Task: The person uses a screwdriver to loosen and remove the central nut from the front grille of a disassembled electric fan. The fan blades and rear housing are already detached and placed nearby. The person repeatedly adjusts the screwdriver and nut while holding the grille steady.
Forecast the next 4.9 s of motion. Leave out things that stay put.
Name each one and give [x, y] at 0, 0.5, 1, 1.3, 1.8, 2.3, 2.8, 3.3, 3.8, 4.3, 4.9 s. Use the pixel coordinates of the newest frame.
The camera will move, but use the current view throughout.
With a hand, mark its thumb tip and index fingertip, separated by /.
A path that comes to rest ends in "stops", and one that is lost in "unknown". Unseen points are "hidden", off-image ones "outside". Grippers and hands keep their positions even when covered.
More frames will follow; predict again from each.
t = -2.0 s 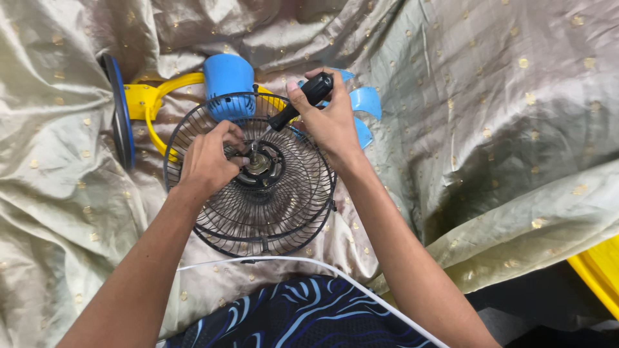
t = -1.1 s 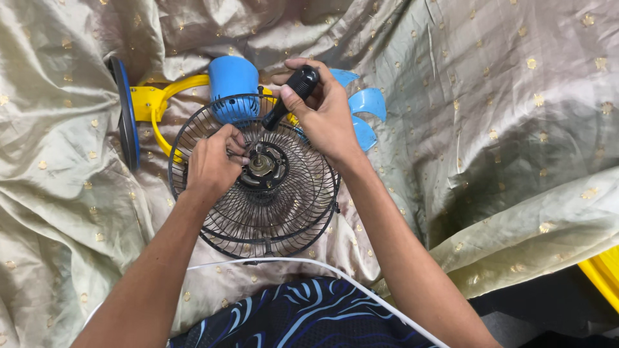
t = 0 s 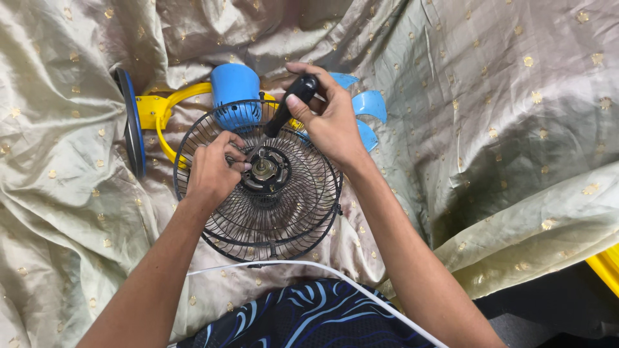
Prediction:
black-handled screwdriver: [284, 113] [300, 93] [294, 101] [294, 102] [304, 104] [302, 107] [299, 107] [292, 109] [285, 109] [277, 100] [269, 100]
left hand: [245, 165]/[241, 145] [244, 143]/[242, 132] [229, 156]/[244, 143] [244, 161]/[263, 164] [442, 332]/[471, 324] outside [350, 264]/[371, 243] outside/[494, 347] [249, 161]/[240, 143] [280, 161]/[258, 148] [270, 158]/[256, 147]
right hand: [287, 100]/[290, 68] [320, 71]/[332, 39] [298, 87]/[305, 50] [294, 91]/[301, 56] [303, 93]/[310, 62] [302, 96]/[310, 64] [299, 100]/[303, 69] [295, 100]/[297, 65] [287, 102]/[291, 66] [265, 88]/[283, 51] [268, 90]/[269, 55]

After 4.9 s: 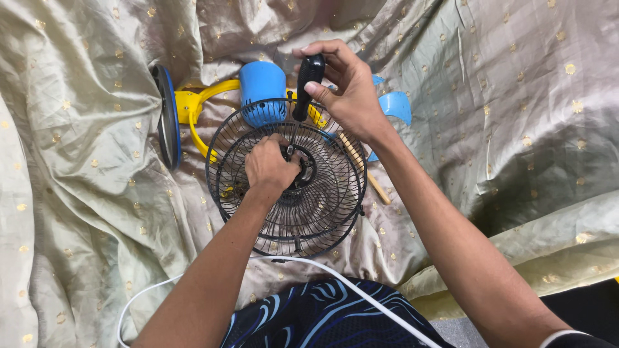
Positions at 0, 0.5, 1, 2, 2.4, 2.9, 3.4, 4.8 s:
black-handled screwdriver: [305, 99] [309, 97] [311, 90] [305, 92] [301, 88] [294, 84] [296, 91] [289, 94]
right hand: [304, 88]/[307, 54] [287, 72]/[327, 60] [294, 59]/[330, 46] [288, 88]/[319, 47] [293, 72]/[314, 38] [279, 71]/[290, 25] [285, 80]/[296, 38] [276, 90]/[292, 54]

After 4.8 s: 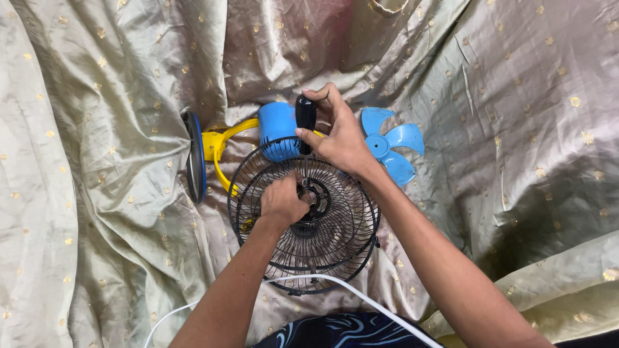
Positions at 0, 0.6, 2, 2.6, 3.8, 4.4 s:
black-handled screwdriver: [306, 135] [308, 136] [315, 131] [391, 124] [365, 181] [347, 196]
left hand: [311, 198]/[299, 181] [312, 199]/[299, 186] [308, 193]/[294, 187] [268, 189]/[279, 180] [308, 195]/[280, 152] [305, 220]/[272, 169]
right hand: [294, 133]/[308, 101] [292, 132]/[311, 102] [299, 118]/[321, 90] [401, 83]/[419, 72] [332, 154]/[329, 158] [307, 185]/[308, 184]

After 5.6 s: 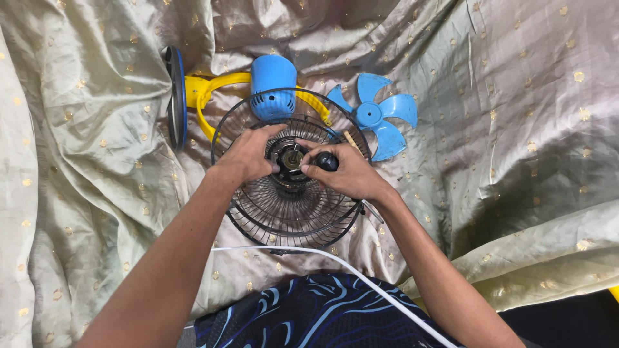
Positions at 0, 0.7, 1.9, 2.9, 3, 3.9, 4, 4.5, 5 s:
black-handled screwdriver: [343, 181] [340, 179] [342, 179] [340, 180] [341, 180] [342, 176] [344, 170] [377, 156] [375, 172]
left hand: [275, 169]/[280, 124] [274, 153]/[268, 129] [289, 173]/[270, 135] [283, 174]/[259, 140] [283, 175]/[259, 142] [283, 168]/[262, 134] stops
right hand: [304, 171]/[302, 171] [302, 171]/[302, 172] [302, 170]/[303, 169] [301, 171]/[302, 171] [301, 171]/[301, 171] [301, 164]/[300, 163] [302, 154]/[301, 153] [348, 115]/[345, 117] [345, 139]/[341, 136]

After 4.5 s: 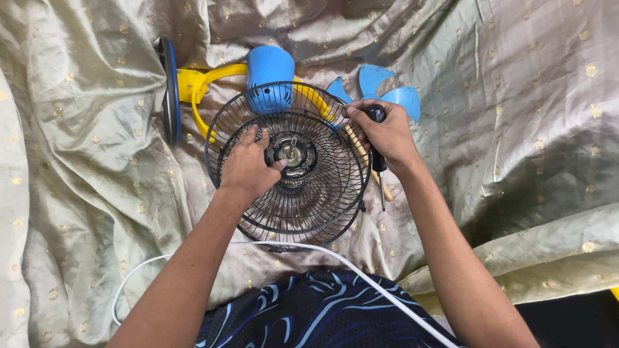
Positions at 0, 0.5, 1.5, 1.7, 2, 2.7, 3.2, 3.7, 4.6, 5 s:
black-handled screwdriver: [378, 153] [376, 169] [381, 190] [382, 189] [382, 189] [382, 189] [384, 193] [388, 197] [382, 188] [381, 188]
left hand: [281, 165]/[264, 131] [282, 165]/[262, 131] [221, 160]/[216, 155] [215, 158]/[211, 153] [214, 154]/[209, 148] [224, 160]/[211, 156] [226, 154]/[210, 137] [242, 159]/[221, 138] [230, 174]/[215, 143] [243, 164]/[225, 134]
right hand: [350, 111]/[347, 112] [346, 135]/[342, 132] [359, 148]/[360, 153] [361, 146]/[363, 150] [361, 146]/[362, 150] [358, 147]/[361, 153] [357, 152]/[359, 158] [360, 157]/[360, 162] [356, 148]/[356, 153] [353, 149]/[353, 153]

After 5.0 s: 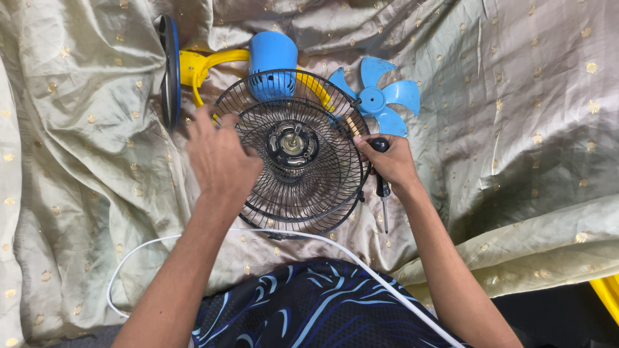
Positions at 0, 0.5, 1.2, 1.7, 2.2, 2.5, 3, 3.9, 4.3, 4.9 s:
black-handled screwdriver: [383, 180] [389, 153] [299, 116] [293, 117] [346, 110] [379, 83] [346, 81] [326, 87] [323, 84] [317, 84]
left hand: [245, 151]/[228, 120] [287, 158]/[272, 129] [287, 161]/[269, 127] [287, 162]/[274, 135] [284, 149]/[277, 134] [280, 141]/[279, 134] [280, 139]/[277, 131] [280, 140]/[276, 130] [281, 139]/[278, 129] [281, 135]/[277, 124]
right hand: [356, 140]/[356, 144] [356, 113]/[362, 110] [286, 134]/[284, 125] [280, 141]/[287, 129] [308, 101]/[313, 90] [364, 65]/[374, 34] [353, 69]/[374, 30] [327, 80]/[348, 39] [321, 79]/[362, 27] [307, 64]/[351, 46]

